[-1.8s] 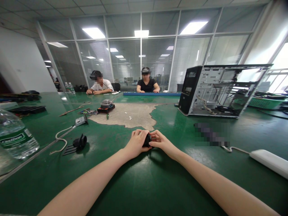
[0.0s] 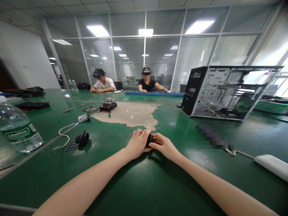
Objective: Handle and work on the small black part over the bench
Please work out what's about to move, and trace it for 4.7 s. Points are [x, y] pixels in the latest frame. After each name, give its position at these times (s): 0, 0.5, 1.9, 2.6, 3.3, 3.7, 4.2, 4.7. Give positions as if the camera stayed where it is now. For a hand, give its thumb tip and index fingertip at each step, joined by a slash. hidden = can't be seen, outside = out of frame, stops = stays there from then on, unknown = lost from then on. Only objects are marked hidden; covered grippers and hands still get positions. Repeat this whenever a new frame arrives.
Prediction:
right hand: [150, 145]/[150, 138] [150, 143]/[151, 136] [152, 139]/[153, 138] [152, 139]/[151, 136] [151, 140]/[152, 136] [152, 139]/[153, 137] [152, 140]/[153, 137] [152, 143]/[153, 136]

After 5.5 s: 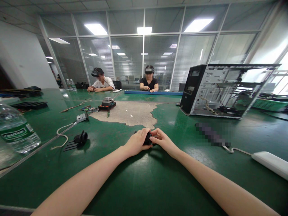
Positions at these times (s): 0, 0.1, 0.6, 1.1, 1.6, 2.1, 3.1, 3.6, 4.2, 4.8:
right hand: [151, 138]/[152, 135] [151, 138]/[151, 134] [151, 137]/[151, 134] [150, 144]/[150, 136] [150, 139]/[150, 135] stops

